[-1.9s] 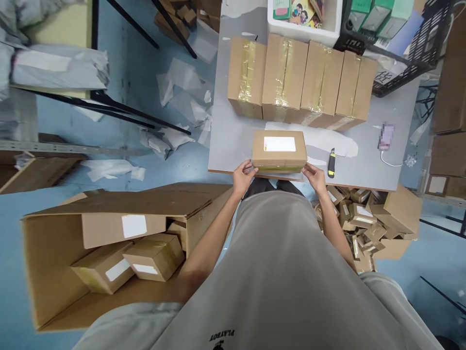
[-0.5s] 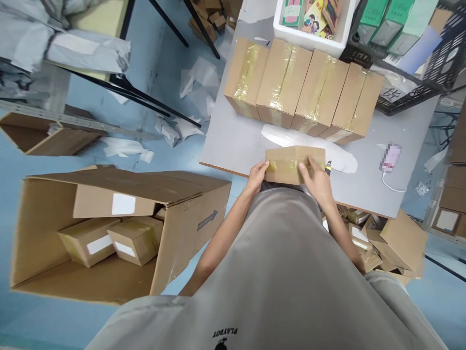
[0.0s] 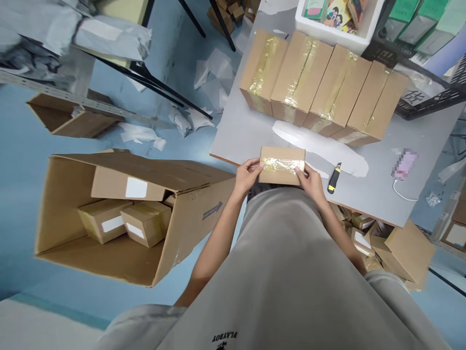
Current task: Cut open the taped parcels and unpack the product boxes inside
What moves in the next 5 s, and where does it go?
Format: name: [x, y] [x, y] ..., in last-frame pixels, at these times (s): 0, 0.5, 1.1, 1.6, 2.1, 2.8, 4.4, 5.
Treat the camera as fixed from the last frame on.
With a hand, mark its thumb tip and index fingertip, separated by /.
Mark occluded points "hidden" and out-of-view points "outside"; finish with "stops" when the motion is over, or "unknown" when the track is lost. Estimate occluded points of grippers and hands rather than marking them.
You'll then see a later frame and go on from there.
small taped cardboard parcel with white label: [282, 165] [308, 170] [285, 160] [295, 160] [312, 162] [294, 156] [312, 164] [294, 165]
left hand: [265, 163]/[262, 160] [280, 162]/[277, 164] [265, 158]/[262, 156] [275, 164]/[274, 157] [324, 195]/[325, 174] [274, 164]/[269, 155] [283, 160]/[282, 157] [266, 170]/[268, 162]
right hand: [295, 167]/[293, 162] [337, 173]/[337, 167] [312, 164]/[311, 160] [321, 164]/[319, 161] unknown

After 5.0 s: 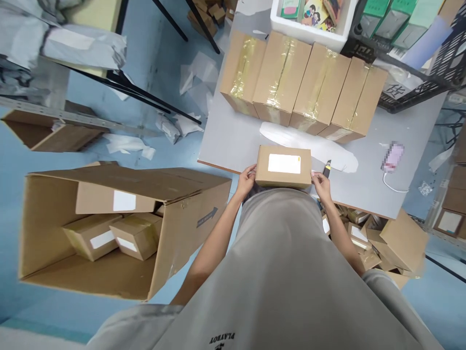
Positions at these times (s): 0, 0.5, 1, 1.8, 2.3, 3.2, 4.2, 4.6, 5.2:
black and yellow utility knife: [327, 170] [327, 170] [327, 170] [327, 170] [327, 170] [306, 164] [264, 167] [283, 168] [315, 179]
taped cardboard parcel: [243, 72] [243, 72] [243, 72] [255, 77] [274, 84] stops
taped cardboard parcel: [281, 76] [281, 76] [281, 76] [294, 84] [311, 85] stops
taped cardboard parcel: [320, 87] [320, 87] [320, 87] [333, 97] [349, 96] stops
taped cardboard parcel: [358, 98] [358, 98] [358, 98] [372, 108] [385, 110] stops
left hand: [256, 173]/[257, 165] [253, 160]/[258, 157] [225, 101]/[224, 102] [246, 93]/[244, 92] [259, 105]/[248, 100] [261, 173]/[263, 158] [265, 176]/[268, 161] [262, 175]/[266, 159] [258, 171]/[257, 157]
right hand: [312, 172]/[310, 177] [311, 165]/[308, 165] [352, 138]/[355, 140] [365, 137]/[365, 136] [350, 153]/[352, 155] [303, 166]/[303, 162] [269, 172]/[271, 168] [292, 171]/[291, 170] [314, 180]/[312, 176]

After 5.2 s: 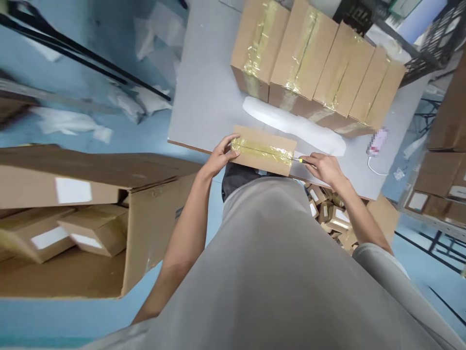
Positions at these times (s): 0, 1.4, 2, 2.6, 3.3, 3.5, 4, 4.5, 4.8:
small taped cardboard parcel with white label: [263, 151] [284, 145] [284, 146] [284, 147] [284, 148] [284, 148] [286, 150] [284, 149] [283, 147]
black and yellow utility knife: [304, 160] [314, 134] [275, 161] [269, 166] [269, 164] [268, 162] [270, 169] [275, 178] [316, 151]
right hand: [303, 163]/[300, 159] [300, 135]/[306, 138] [277, 165]/[274, 163] [268, 170]/[265, 167] [267, 169]/[267, 162] [268, 171]/[270, 162] [274, 180]/[272, 169] [285, 188]/[283, 174] [314, 155]/[313, 150]

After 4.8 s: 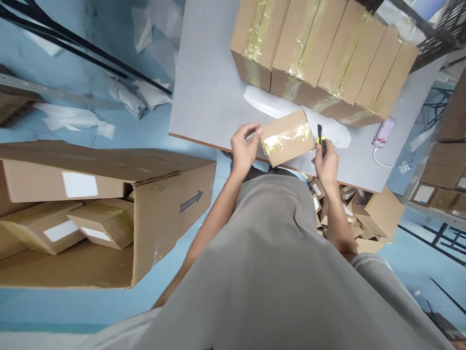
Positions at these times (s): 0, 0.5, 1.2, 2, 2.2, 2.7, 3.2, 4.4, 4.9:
small taped cardboard parcel with white label: [287, 137] [275, 140] [275, 141] [275, 143] [275, 142] [277, 143] [263, 140] [259, 127] [258, 129]
black and yellow utility knife: [321, 141] [311, 154] [304, 155] [303, 157] [304, 153] [302, 164] hidden [252, 130] [245, 131]
left hand: [261, 127]/[259, 124] [298, 149]/[301, 139] [300, 151]/[303, 141] [296, 151]/[303, 142] [298, 151]/[303, 143] [297, 152]/[302, 143] [261, 147]/[263, 134] [237, 137]/[240, 124] [238, 139]/[241, 126]
right hand: [319, 145]/[318, 140] [307, 157]/[304, 149] [304, 160]/[305, 148] [305, 167]/[306, 159] [306, 166]/[305, 159] [305, 177]/[304, 169] unknown

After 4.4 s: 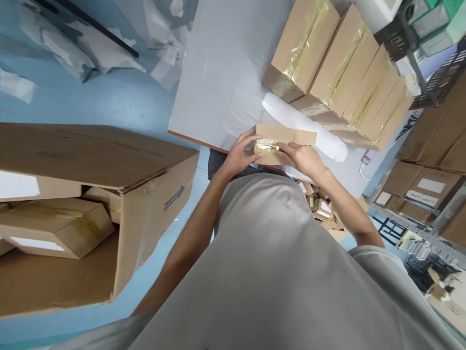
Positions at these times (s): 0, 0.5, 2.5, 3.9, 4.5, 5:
small taped cardboard parcel with white label: [284, 146] [284, 148] [301, 146] [305, 151] [304, 154] [300, 151]
black and yellow utility knife: [278, 149] [271, 149] [331, 140] [284, 162] [284, 177] [322, 158]
left hand: [265, 155]/[262, 138] [265, 157]/[263, 140] [279, 151]/[276, 137] [288, 143]/[287, 138] [285, 143]/[284, 138] [287, 138]/[278, 129]
right hand: [280, 153]/[277, 145] [280, 153]/[272, 147] [323, 143]/[324, 150] [290, 176]/[289, 162] [294, 196]/[289, 179] [323, 161]/[320, 153]

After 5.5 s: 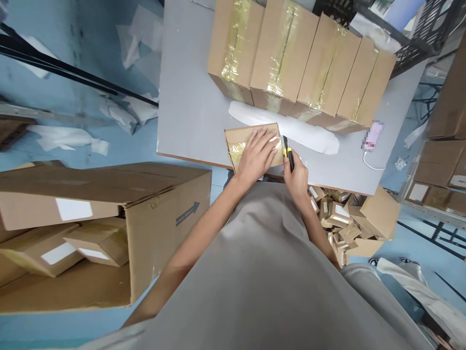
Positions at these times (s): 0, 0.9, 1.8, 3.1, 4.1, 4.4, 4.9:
small taped cardboard parcel with white label: [253, 148] [254, 150] [254, 149] [242, 146] [263, 142] stops
black and yellow utility knife: [288, 155] [281, 149] [281, 155] [307, 153] stops
left hand: [281, 151]/[284, 142] [276, 153]/[283, 147] [276, 153]/[281, 147] [206, 138]/[206, 143] [238, 134]/[240, 132] [237, 145]/[249, 133] [249, 159]/[254, 149]
right hand: [286, 158]/[285, 149] [283, 165]/[286, 152] [285, 169]/[287, 160] [276, 148]/[275, 150] [291, 143]/[290, 148] [294, 134]/[287, 143] [279, 129]/[277, 132]

